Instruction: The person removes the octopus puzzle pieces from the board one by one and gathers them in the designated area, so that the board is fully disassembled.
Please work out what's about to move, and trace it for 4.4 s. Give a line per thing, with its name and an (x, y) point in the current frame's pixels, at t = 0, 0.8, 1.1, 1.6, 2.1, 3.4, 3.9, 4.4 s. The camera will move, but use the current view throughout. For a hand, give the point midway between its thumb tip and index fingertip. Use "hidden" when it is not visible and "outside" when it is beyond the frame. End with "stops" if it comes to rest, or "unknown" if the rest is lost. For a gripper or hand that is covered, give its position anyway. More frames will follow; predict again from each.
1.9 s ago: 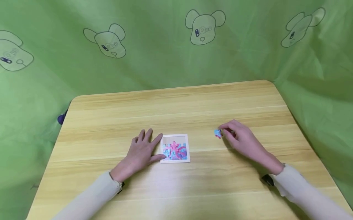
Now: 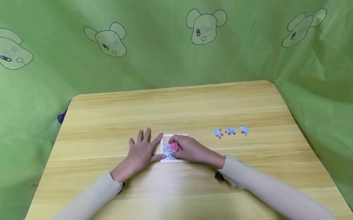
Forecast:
blue puzzle piece with pink stripe: (167, 147) (167, 149) (167, 148) (170, 147) (175, 146) (213, 148) (222, 146) (223, 145)
right hand: (179, 148) (179, 147) (179, 148) (182, 146) (185, 144) (224, 144) (234, 145) (233, 143)

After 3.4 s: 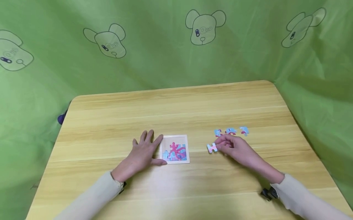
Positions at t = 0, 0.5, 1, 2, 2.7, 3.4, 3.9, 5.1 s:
blue puzzle piece with pink stripe: (212, 148) (221, 146) stops
right hand: (224, 144) (233, 145) (233, 143) (230, 144) (215, 143) (192, 149) (186, 148) (183, 147)

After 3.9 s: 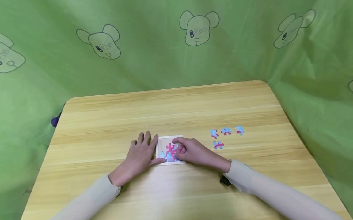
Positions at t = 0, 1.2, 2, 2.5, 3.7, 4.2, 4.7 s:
pink four-tab puzzle piece: (170, 149) (170, 148) (171, 148) (177, 146) (210, 140) (218, 140) (229, 144)
right hand: (182, 149) (179, 148) (181, 143) (186, 141) (219, 135) (229, 136) (240, 140)

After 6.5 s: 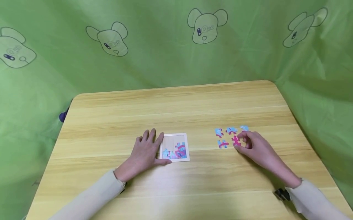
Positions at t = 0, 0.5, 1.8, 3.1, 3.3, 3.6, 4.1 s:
right hand: (244, 142) (229, 141) (189, 146) (189, 144) (189, 145) (189, 146) (189, 148)

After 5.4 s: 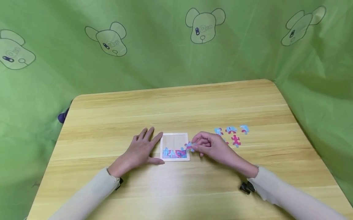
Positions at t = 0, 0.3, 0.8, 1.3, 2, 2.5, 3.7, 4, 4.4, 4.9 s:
blue puzzle piece with pink arc: (190, 146) (198, 147) (218, 146) (242, 141) (248, 140) stops
right hand: (201, 146) (208, 144) (229, 143) (253, 138) (258, 136) (260, 136) (232, 135) (221, 136) (204, 140) (185, 147)

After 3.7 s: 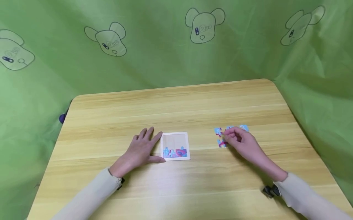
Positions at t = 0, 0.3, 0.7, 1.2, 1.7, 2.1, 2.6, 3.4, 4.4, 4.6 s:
blue and purple corner puzzle piece: (167, 153) (167, 153) (167, 153) (167, 153) (167, 153) (167, 153) (167, 153) (171, 153) (202, 157) (208, 157)
right hand: (232, 135) (221, 136) (204, 140) (185, 147) (179, 149) (179, 150) (176, 149) (180, 147) (211, 151) (218, 152)

